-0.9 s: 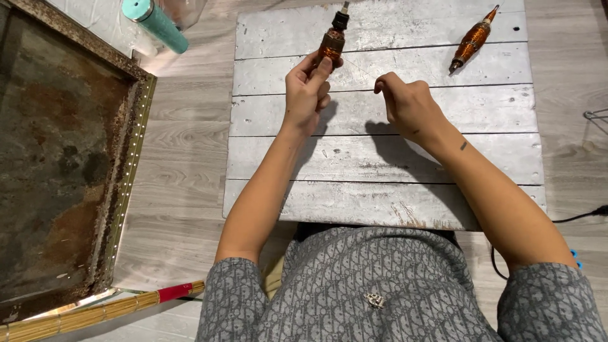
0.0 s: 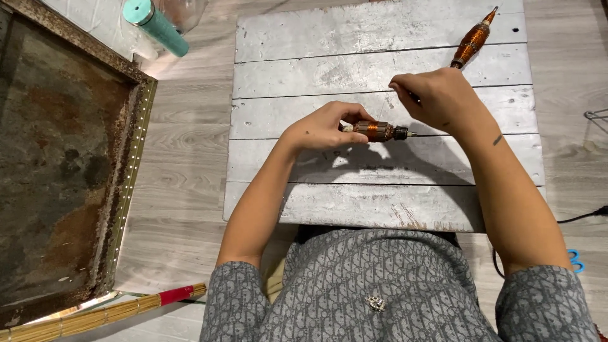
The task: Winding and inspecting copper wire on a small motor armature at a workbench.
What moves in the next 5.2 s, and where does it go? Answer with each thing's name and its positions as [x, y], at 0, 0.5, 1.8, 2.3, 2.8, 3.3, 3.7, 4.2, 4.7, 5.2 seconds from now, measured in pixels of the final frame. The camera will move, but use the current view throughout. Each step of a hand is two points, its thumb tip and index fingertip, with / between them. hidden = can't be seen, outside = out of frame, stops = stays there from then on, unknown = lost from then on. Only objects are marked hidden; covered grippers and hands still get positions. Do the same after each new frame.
small copper-wound motor armature with black end: [374, 131] [361, 80] [368, 79] [379, 130] [369, 88] [379, 133] [376, 115] [354, 75] [364, 120] [357, 112]
left hand: [369, 140]/[372, 126] [359, 91]/[354, 75] [359, 91]/[367, 76] [374, 138]/[373, 126] [367, 100]/[363, 85] [371, 139]/[383, 127] [378, 125]/[378, 111] [349, 91]/[352, 76] [358, 129]/[357, 113] [353, 123]/[358, 106]
right hand: [401, 85]/[393, 84] [383, 102]/[380, 103] [391, 91]/[386, 97] [400, 101]/[406, 107] [385, 105]/[391, 108] [397, 100]/[393, 108] [391, 112]/[402, 118] [377, 103]/[373, 111] [377, 107]/[387, 113] [365, 113]/[368, 122]

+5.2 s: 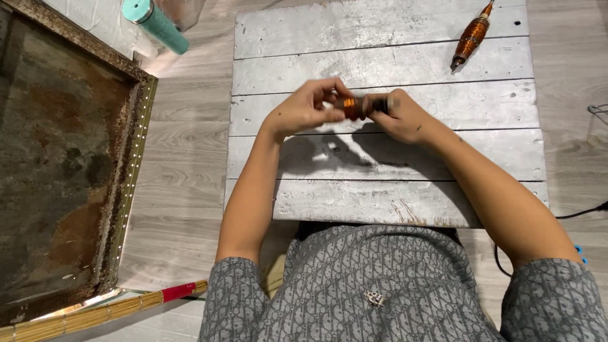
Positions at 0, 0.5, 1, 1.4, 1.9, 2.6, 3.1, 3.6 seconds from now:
small copper-wound motor armature with black end: [354, 107] [361, 122] [359, 97] [367, 123] [356, 83] [365, 120] [361, 92] [368, 94]
left hand: [351, 118]/[356, 101] [358, 130]/[355, 113] [355, 110]/[356, 89] [362, 132]/[362, 114] [352, 96]/[347, 80] [360, 128]/[362, 110] [359, 108]/[354, 85] [364, 106]/[361, 89]
right hand: [363, 108]/[366, 117] [374, 124]/[385, 128] [364, 104]/[375, 122] [390, 89]/[393, 94] [377, 105]/[370, 102] [393, 94]/[396, 105] [378, 98]/[385, 105] [366, 108]/[371, 81]

